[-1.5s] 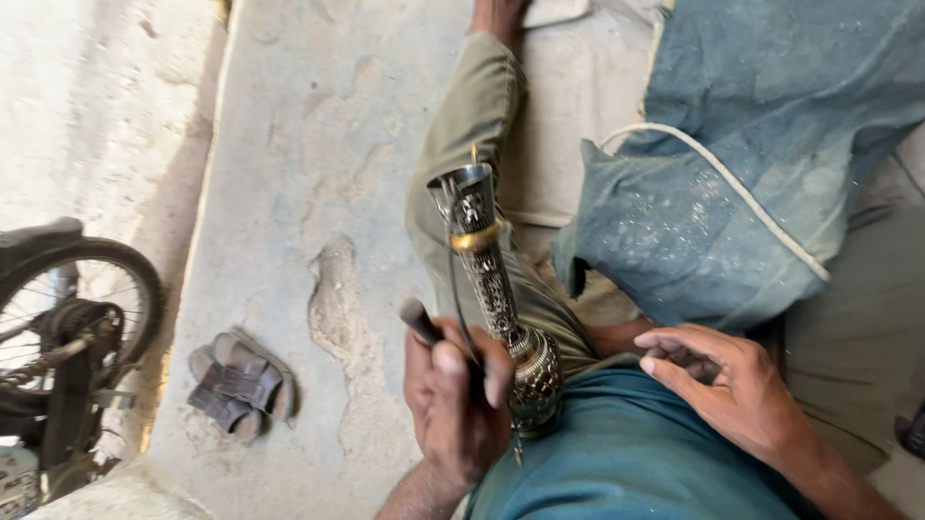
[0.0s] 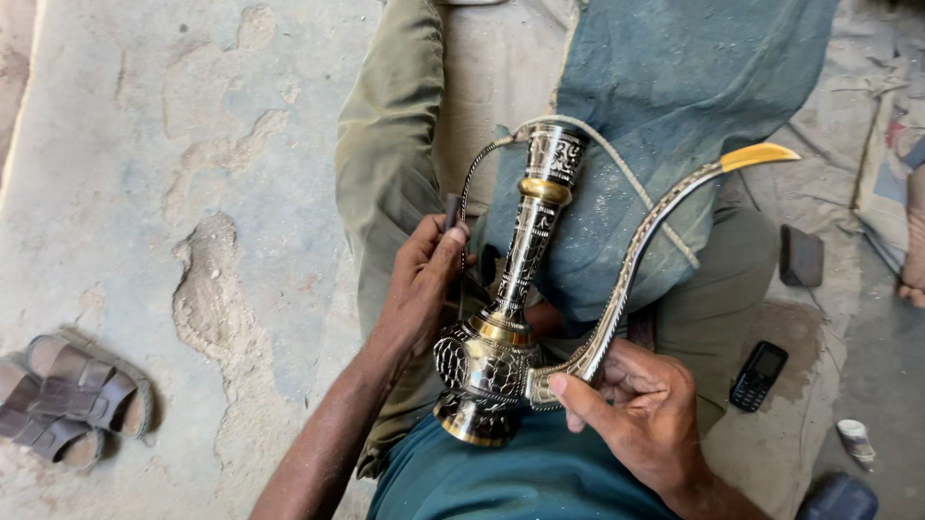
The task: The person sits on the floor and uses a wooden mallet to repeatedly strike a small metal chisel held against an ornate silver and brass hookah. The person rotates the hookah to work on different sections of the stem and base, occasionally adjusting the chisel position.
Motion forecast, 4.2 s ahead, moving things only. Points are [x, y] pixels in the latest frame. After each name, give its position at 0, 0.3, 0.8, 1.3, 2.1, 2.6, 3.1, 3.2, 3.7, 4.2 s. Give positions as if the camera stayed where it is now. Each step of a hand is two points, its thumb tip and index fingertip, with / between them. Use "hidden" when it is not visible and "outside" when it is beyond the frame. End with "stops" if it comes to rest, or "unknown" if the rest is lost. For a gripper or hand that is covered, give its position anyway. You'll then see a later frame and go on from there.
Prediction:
ornate silver and brass hookah vessel: [507, 311] [528, 311] [565, 314] stops
small metal chisel: [452, 217] [472, 251] [445, 264] [459, 209] [591, 230] [621, 239] [634, 252] [631, 255] [634, 257] [641, 257]
wooden mallet stick: [642, 329] [642, 329] [642, 329] [642, 329] [848, 377] [841, 398] [759, 341] [741, 351] [872, 389] [827, 304]
left hand: [457, 227]/[467, 236] [470, 270]/[469, 236] [471, 279]/[475, 257] [481, 229]/[473, 205] [596, 263]/[611, 223] [609, 269]/[623, 230] [608, 275]/[646, 230] [609, 283]/[651, 235] [610, 279]/[637, 237] [619, 285]/[649, 236]
right hand: [560, 384]/[568, 384] [584, 384]/[586, 375] [667, 351]/[674, 319] [680, 344]/[716, 304] [760, 375]/[821, 341] [761, 411]/[795, 358] [686, 412]/[704, 388] [685, 419]/[702, 391] [810, 454]/[820, 352] [773, 432]/[800, 369]

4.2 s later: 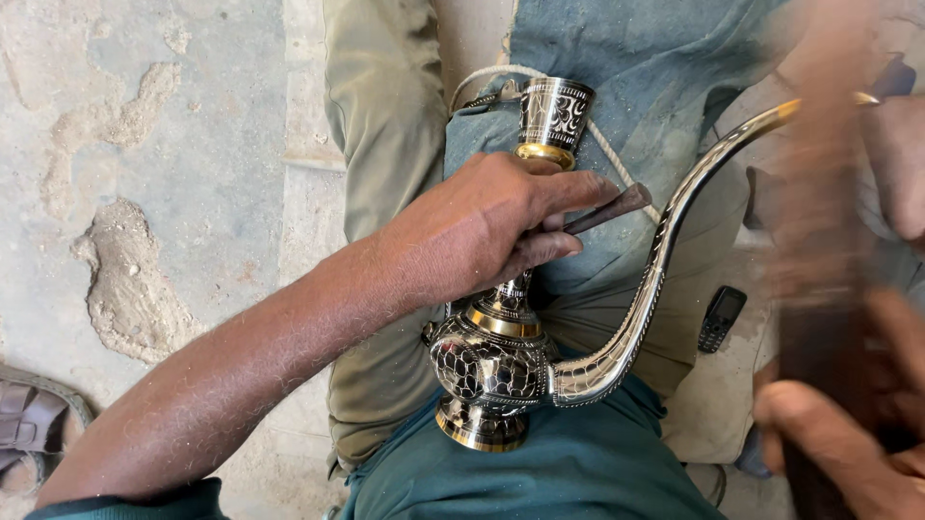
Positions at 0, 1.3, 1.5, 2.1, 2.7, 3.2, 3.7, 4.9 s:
small metal chisel: [603, 214] [599, 233] [600, 233] [607, 231] [596, 189] [598, 210] [576, 196] [548, 233]
wooden mallet stick: [824, 260] [684, 290] [684, 288] [715, 261] [847, 328] [797, 267] [910, 386] [899, 256]
left hand: [577, 250]/[611, 186] [569, 263]/[618, 207] [571, 264]/[617, 209] [573, 266]/[626, 212] [589, 231]/[618, 158] [579, 244]/[611, 183] [573, 247]/[588, 166] [563, 255]/[557, 197]
right hand: [749, 392]/[780, 319] [743, 375]/[772, 302] [739, 374]/[768, 302] [714, 361]/[743, 280] [826, 388]/[783, 377] [757, 349]/[763, 340] [735, 355]/[746, 310] [775, 310]/[771, 227]

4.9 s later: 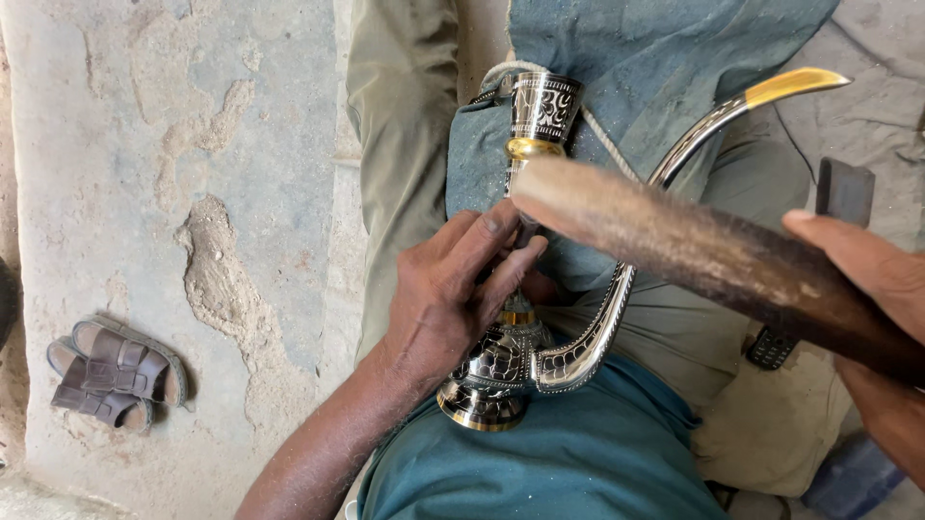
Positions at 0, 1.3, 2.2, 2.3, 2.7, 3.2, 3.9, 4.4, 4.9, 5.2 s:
small metal chisel: [520, 231] [512, 224] [517, 222] [521, 225] [523, 230] [468, 220] [565, 240] [578, 247] stops
wooden mallet stick: [723, 260] [724, 171] [726, 175] [848, 162] [701, 226] [897, 399] [836, 271] [810, 264] [747, 295] [818, 275]
left hand: [538, 252]/[526, 196] [530, 245]/[512, 198] [531, 246]/[513, 199] [537, 246]/[520, 202] [533, 247]/[521, 209] [497, 253]/[475, 205] [549, 276]/[578, 210] [556, 282]/[585, 229] stops
right hand: [803, 315]/[798, 220] [744, 305]/[732, 262] [765, 300]/[766, 221] [757, 301]/[752, 227] [779, 286]/[776, 208] [819, 345]/[832, 261] [800, 412]/[855, 357] [743, 372]/[806, 316] [752, 394]/[816, 317] [752, 391]/[808, 316]

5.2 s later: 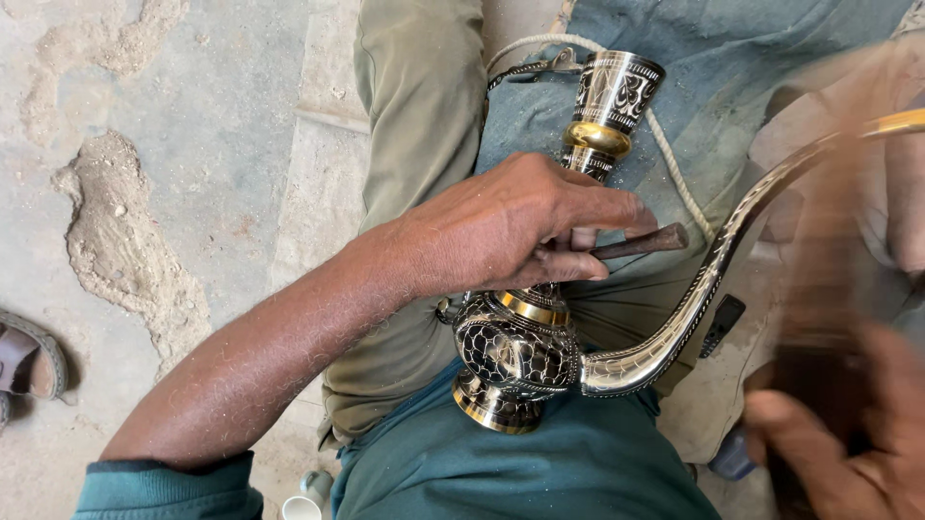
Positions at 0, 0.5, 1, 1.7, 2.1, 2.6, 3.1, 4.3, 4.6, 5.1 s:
small metal chisel: [636, 246] [634, 251] [621, 245] [633, 211] [636, 211] [647, 215] [638, 226] [639, 234] [629, 235] [637, 223]
wooden mallet stick: [824, 296] [765, 302] [742, 297] outside outside outside [912, 297] outside outside outside
left hand: [605, 279]/[648, 228] [613, 283]/[654, 230] [614, 278]/[654, 223] [609, 261]/[641, 188] [612, 256]/[650, 185] [615, 256]/[668, 189] [615, 267]/[675, 201] [603, 272]/[660, 209] [600, 272]/[656, 214] [606, 259]/[657, 197]
right hand: [751, 396]/[801, 330] [756, 401]/[805, 333] [910, 398]/[828, 409] [826, 348]/[862, 270] [858, 374]/[878, 327] [907, 439]/[906, 392] [907, 449]/[908, 391] outside outside outside

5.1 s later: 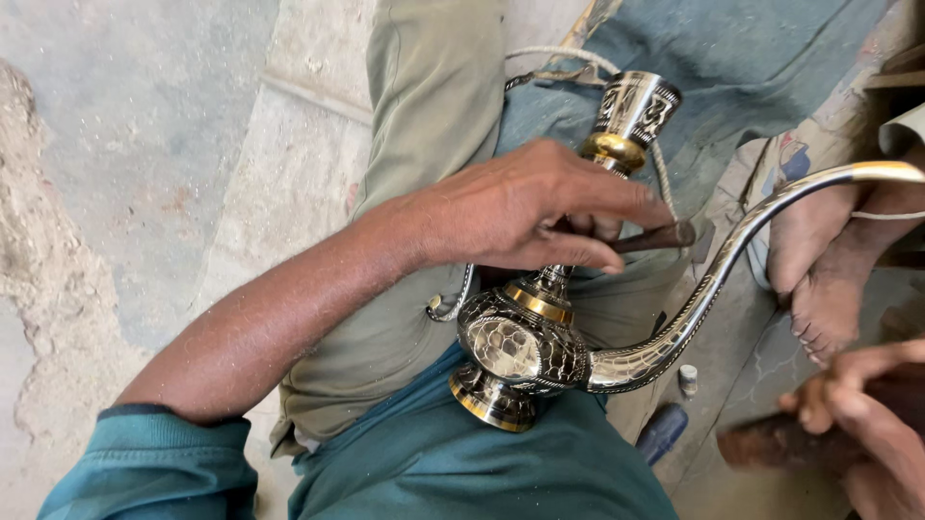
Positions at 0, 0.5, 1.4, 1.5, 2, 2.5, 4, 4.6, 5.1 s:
small metal chisel: [649, 240] [651, 266] [387, 176] [426, 189] [559, 204] [624, 228] [618, 240] [623, 241] [619, 253]
wooden mallet stick: [838, 426] [846, 441] [774, 354] [780, 353] [774, 321] [800, 366] [680, 281] [721, 240] [657, 284]
left hand: [619, 270]/[666, 218] [615, 288]/[673, 248] [421, 203]/[413, 162] [458, 223]/[454, 183] [565, 249]/[573, 201] [605, 267]/[636, 206] [607, 274]/[637, 217] [604, 279]/[639, 225] [608, 280]/[640, 230]
right hand: [843, 393]/[849, 398] [749, 405]/[764, 395] [662, 335]/[677, 333] [671, 344]/[687, 337] [641, 342]/[654, 327] [732, 368]/[766, 324] [719, 317]/[716, 291] [692, 334]/[680, 303] [705, 331]/[693, 298]

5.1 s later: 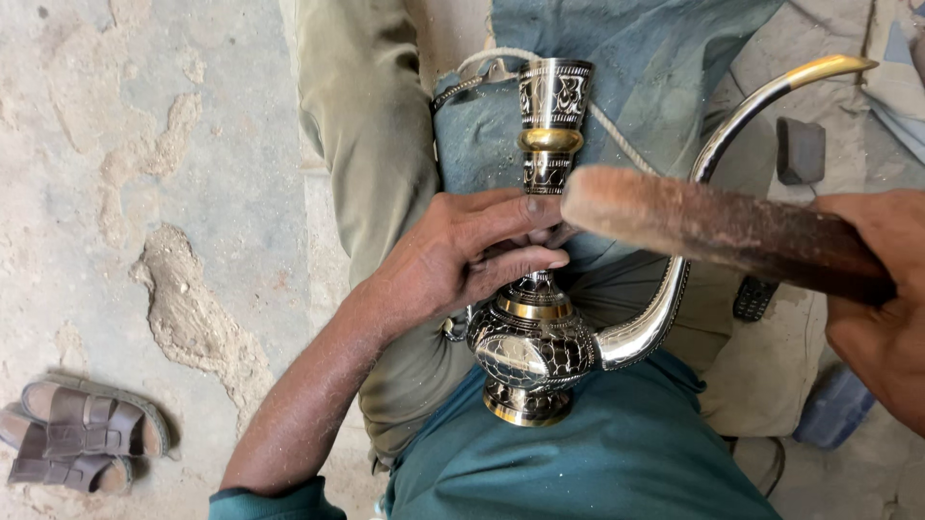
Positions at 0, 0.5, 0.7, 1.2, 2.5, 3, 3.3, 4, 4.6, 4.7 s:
small metal chisel: [558, 235] [564, 231] [599, 234] [610, 233] [606, 211] [611, 218] [609, 217] [631, 261] [315, 210] [321, 228]
wooden mallet stick: [730, 234] [855, 226] [860, 288] [833, 283] [826, 215] [803, 215] [698, 250] [793, 285] [653, 285] [653, 285]
left hand: [555, 265]/[574, 206] [562, 269]/[580, 210] [586, 265]/[607, 210] [596, 263]/[627, 208] [592, 245]/[607, 193] [598, 248]/[619, 193] [594, 246]/[619, 188] [598, 275]/[618, 234] [354, 227]/[317, 201] [374, 239]/[331, 223]
right hand: [819, 277]/[791, 238] [819, 304]/[818, 281] [790, 302]/[822, 278] [760, 312]/[779, 286] [761, 308]/[772, 290] [758, 316]/[761, 302] [758, 336]/[754, 310] [760, 339]/[787, 303] [649, 282]/[666, 271] [635, 270]/[650, 253]

